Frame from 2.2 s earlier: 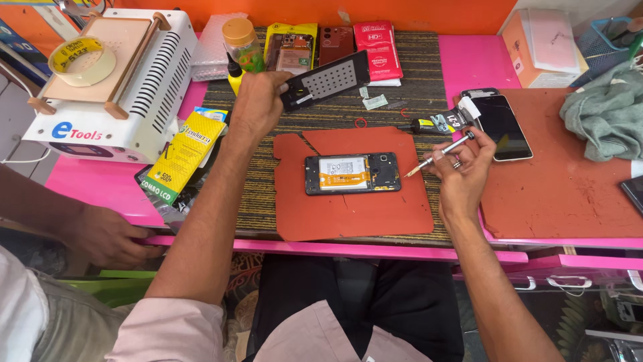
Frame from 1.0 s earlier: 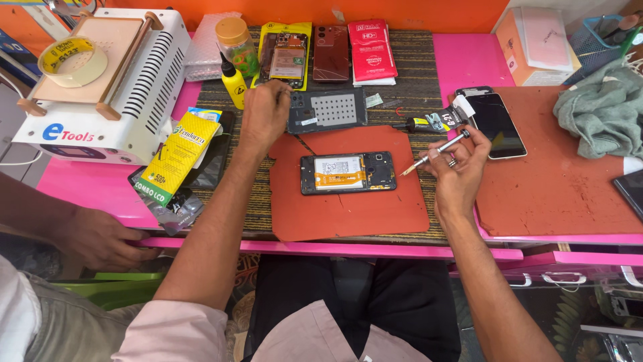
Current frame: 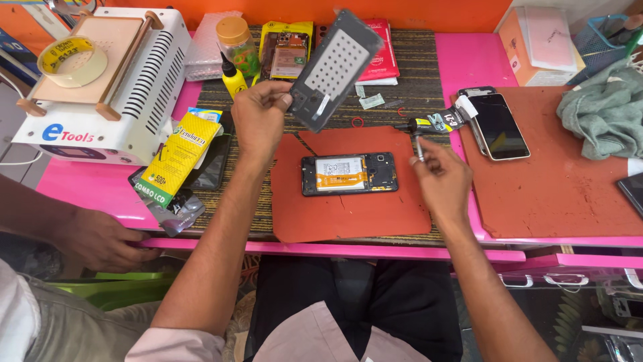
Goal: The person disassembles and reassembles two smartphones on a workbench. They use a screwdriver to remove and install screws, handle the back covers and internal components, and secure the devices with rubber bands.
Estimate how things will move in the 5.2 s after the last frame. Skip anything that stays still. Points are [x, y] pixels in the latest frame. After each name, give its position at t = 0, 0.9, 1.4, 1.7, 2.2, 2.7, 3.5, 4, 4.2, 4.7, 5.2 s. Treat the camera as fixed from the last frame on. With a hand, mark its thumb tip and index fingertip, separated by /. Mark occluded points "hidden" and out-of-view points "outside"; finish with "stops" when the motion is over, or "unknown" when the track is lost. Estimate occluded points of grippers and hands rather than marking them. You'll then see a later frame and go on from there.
phone back cover: [335, 70] [396, 124] [351, 148] [389, 122] [387, 116] [368, 119] stops
silver precision screwdriver: [418, 147] [440, 143] stops
yellow Combo LCD box: [179, 159] [179, 159] [179, 159] [179, 159] [155, 143] [242, 147] [243, 107] [235, 156] [233, 160] stops
small white and blue packet: [204, 117] [204, 117] [204, 117] [204, 117] [181, 114] [274, 125] [560, 151] [556, 175] stops
white-edged smartphone stack: [497, 125] [497, 125] [497, 125] [497, 125] [497, 125] [497, 125] [497, 125] [497, 111] [489, 108] [591, 134] [592, 154]
left hand: [288, 98]/[292, 86] [360, 153]/[364, 154] [325, 99]/[326, 108] [230, 136]/[182, 97] [174, 113]/[161, 108] [268, 128]/[269, 115] [259, 132]/[245, 77] [290, 147]/[264, 113] [288, 148]/[264, 117] [287, 146]/[265, 116] [286, 147]/[261, 111]
right hand: [414, 161]/[419, 141] [384, 165]/[382, 163] [358, 190]/[354, 183] [392, 152]/[393, 139] [388, 140]/[388, 133] [362, 134]/[380, 120] [597, 184]/[579, 159] [469, 145]/[525, 109] [471, 134]/[511, 113] [565, 153]/[610, 156] [520, 133]/[523, 130]

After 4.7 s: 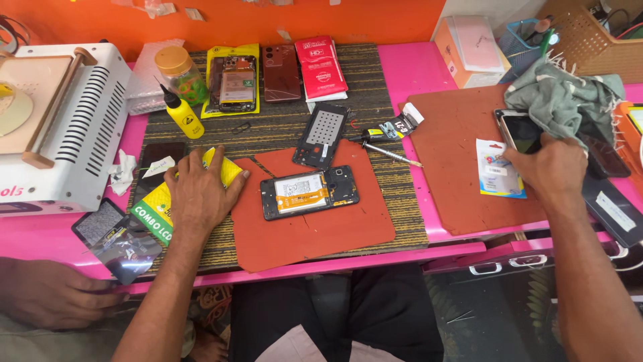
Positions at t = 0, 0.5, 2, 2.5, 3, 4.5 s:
silver precision screwdriver: [390, 153] [390, 153] [357, 150] [324, 161] [317, 162] [335, 190]
white-edged smartphone stack: [522, 133] [528, 150] stops
left hand: [245, 174]/[218, 146] [243, 175]/[213, 142] [293, 191]/[287, 187] [293, 193]/[289, 187] [294, 193]/[288, 190] [318, 219]/[324, 203]
right hand: [507, 149]/[544, 148] [466, 135]/[468, 132] [354, 156]/[375, 112] [322, 168]/[329, 131] [314, 166]/[319, 129] [334, 200]/[328, 178]

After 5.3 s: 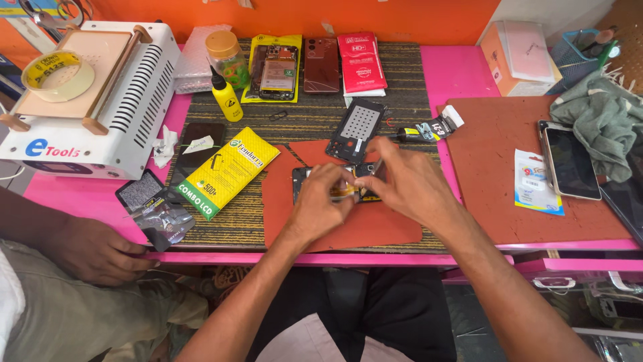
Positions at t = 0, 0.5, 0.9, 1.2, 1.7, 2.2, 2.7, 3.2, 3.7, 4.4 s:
phone back cover: [355, 131] [361, 124] [344, 144] [342, 144] [337, 146] stops
silver precision screwdriver: [369, 174] [370, 172] [374, 174] [374, 174] [319, 125] [311, 124] [313, 126] [307, 125] stops
red screen protector packets: [361, 63] [361, 63] [361, 63] [361, 63] [362, 58] [376, 57] [428, 62] [435, 72] stops
left hand: [351, 198]/[351, 185] [370, 154]/[340, 112] [331, 166]/[338, 111] [330, 156]/[341, 111] [314, 144]/[314, 139] [306, 143]/[308, 138] [306, 144]/[306, 137] [303, 141]/[303, 134] stops
right hand: [366, 183]/[374, 155] [363, 183]/[370, 156] [372, 183]/[366, 154] [369, 180]/[369, 147] [355, 75]/[384, 57] [361, 79]/[393, 50] [412, 74]/[423, 66] [343, 57]/[340, 51] [366, 45]/[366, 45] [362, 42]/[361, 40]

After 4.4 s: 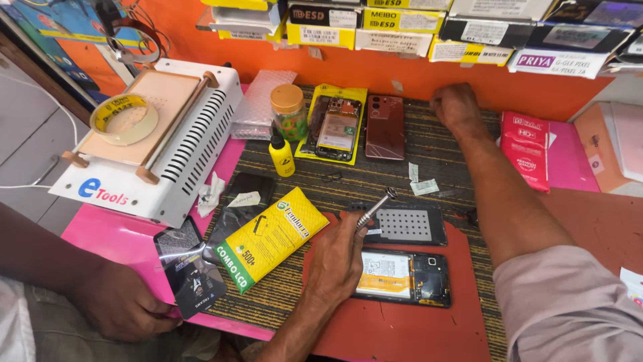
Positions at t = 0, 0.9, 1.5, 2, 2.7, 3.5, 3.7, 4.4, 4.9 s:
silver precision screwdriver: [372, 211] [374, 216] [396, 271] [403, 283] [425, 277] [444, 257] [440, 256] [408, 254] [368, 284]
left hand: [362, 230]/[363, 219] [365, 231]/[363, 222] [396, 272]/[404, 257] [396, 286]/[407, 272] [396, 286]/[399, 273] [398, 292]/[392, 282] [399, 290]/[392, 281] [376, 283]/[369, 277] [331, 310]/[348, 301]
right hand: [435, 102]/[433, 101] [453, 137]/[454, 134] [408, 256]/[403, 263] [416, 273]/[410, 271] [424, 276]/[427, 261] [429, 267]/[484, 232] [429, 266]/[481, 228] [392, 260]/[442, 226] [368, 292]/[380, 267]

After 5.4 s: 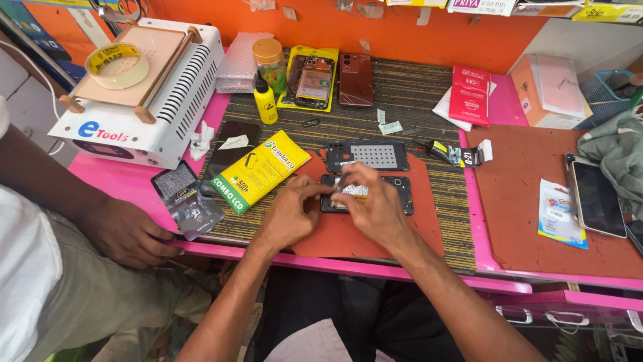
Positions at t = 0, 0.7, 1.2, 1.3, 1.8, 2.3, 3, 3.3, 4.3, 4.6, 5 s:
phone back cover: [367, 156] [367, 156] [367, 156] [367, 156] [367, 156] [367, 156] [367, 156] [367, 156] [372, 127] [386, 149] [391, 159]
silver precision screwdriver: [340, 184] [345, 181] [340, 185] [340, 186] [338, 185] [342, 185] [339, 185] [382, 171] hidden hidden hidden
left hand: [311, 212]/[328, 192] [323, 168]/[325, 164] [325, 168]/[325, 164] [325, 169]/[326, 164] [324, 168]/[325, 164] [325, 167]/[326, 165] [325, 169]/[324, 165] [323, 167]/[324, 163] [329, 162]/[327, 143] [371, 194]/[376, 137] [383, 198]/[383, 151]
right hand: [332, 195]/[349, 163] [330, 189]/[349, 162] [325, 197]/[341, 168] [324, 204]/[341, 172] [325, 201]/[335, 169] [328, 201]/[340, 170] [326, 202]/[336, 168] [370, 181]/[376, 144] [396, 135]/[394, 124] [382, 164]/[379, 151] [391, 177]/[388, 163]

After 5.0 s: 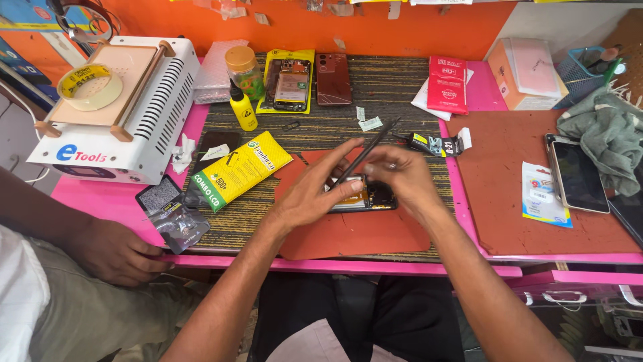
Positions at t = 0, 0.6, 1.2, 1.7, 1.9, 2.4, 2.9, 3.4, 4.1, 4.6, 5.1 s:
phone back cover: [366, 153] [355, 190] [357, 190] [358, 188] [358, 189] [349, 186] [346, 190] [348, 188] [319, 217] [342, 194] [348, 193]
opened smartphone with white battery: [353, 194] [353, 194] [357, 192] [357, 190] [358, 191] [349, 188] [345, 192] [347, 190] [319, 219] [341, 197] [350, 194]
left hand: [360, 192]/[358, 145] [353, 217]/[353, 177] [358, 213]/[358, 179] [354, 217]/[356, 168] [356, 216]/[355, 175] [358, 181]/[350, 169] [392, 167]/[390, 163] [370, 183]/[369, 168] [328, 206]/[331, 199] [342, 176]/[346, 170] [342, 165]/[352, 165]
right hand: [372, 170]/[368, 156] [404, 175]/[401, 164] [397, 181]/[397, 168] [391, 186]/[395, 167] [392, 187]/[395, 170] [394, 194]/[390, 182] [395, 197]/[391, 187] [391, 185]/[388, 180] [355, 136]/[359, 136] [362, 184]/[352, 173] [389, 181]/[377, 156]

